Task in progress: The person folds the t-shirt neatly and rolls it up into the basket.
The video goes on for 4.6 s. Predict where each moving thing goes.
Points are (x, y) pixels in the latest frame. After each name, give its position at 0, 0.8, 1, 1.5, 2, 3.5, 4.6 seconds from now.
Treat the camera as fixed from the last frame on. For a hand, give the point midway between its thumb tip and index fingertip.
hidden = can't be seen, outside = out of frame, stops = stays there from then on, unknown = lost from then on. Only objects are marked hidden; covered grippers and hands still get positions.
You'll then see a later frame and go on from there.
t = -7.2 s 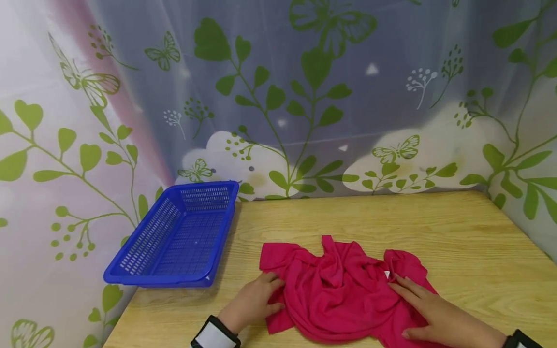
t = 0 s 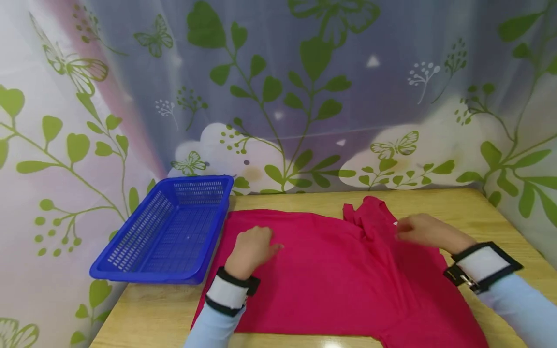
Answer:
red t-shirt: (344, 276) (335, 274) (335, 275) (334, 271) (336, 258) (343, 264) (351, 266)
left hand: (275, 243) (258, 215) (256, 210) (252, 204) (250, 193) (264, 215) (265, 223)
right hand: (388, 237) (379, 212) (382, 213) (383, 204) (388, 167) (394, 206) (434, 261)

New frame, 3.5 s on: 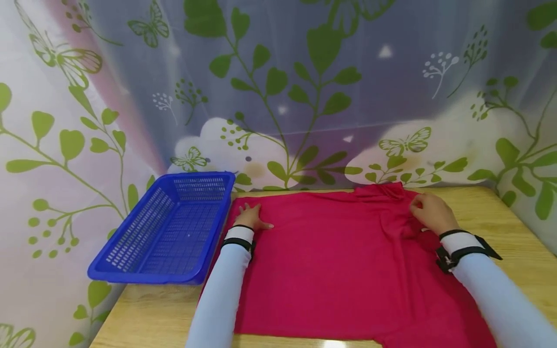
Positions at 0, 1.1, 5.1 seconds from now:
red t-shirt: (348, 264) (356, 267) (361, 269)
left hand: (267, 213) (267, 222) (222, 282)
right hand: (402, 206) (444, 265) (471, 268)

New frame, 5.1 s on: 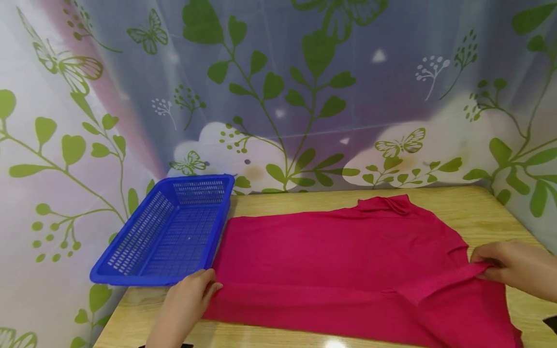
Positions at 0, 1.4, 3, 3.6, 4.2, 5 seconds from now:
red t-shirt: (359, 268) (354, 267) (355, 286) (355, 286) (352, 286) (357, 302)
left hand: (222, 283) (239, 264) (266, 265) (267, 222) (264, 238) (261, 271)
right hand: (466, 265) (423, 244) (431, 282) (387, 211) (399, 218) (428, 266)

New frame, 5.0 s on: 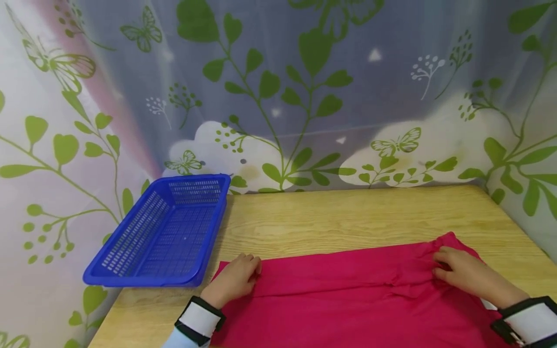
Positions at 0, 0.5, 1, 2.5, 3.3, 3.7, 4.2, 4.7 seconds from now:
red t-shirt: (352, 302) (356, 301) (353, 277) (353, 290) (351, 300) stops
left hand: (257, 271) (257, 246) (250, 207) (235, 232) (232, 284) (236, 288) (301, 257) (260, 256)
right hand: (423, 265) (430, 245) (411, 192) (438, 227) (448, 330) unknown

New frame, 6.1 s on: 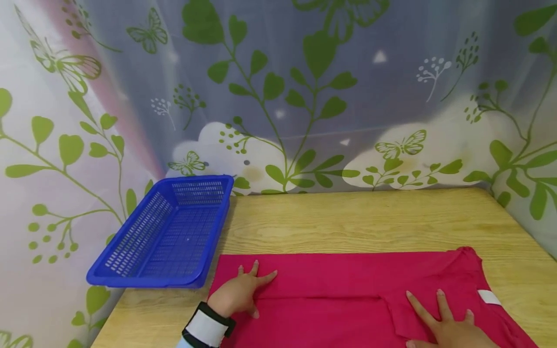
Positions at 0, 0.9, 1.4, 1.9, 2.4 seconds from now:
red t-shirt: (359, 303) (337, 270) (346, 272) (341, 274) (341, 274)
left hand: (269, 288) (291, 287) (320, 302) (315, 247) (325, 255)

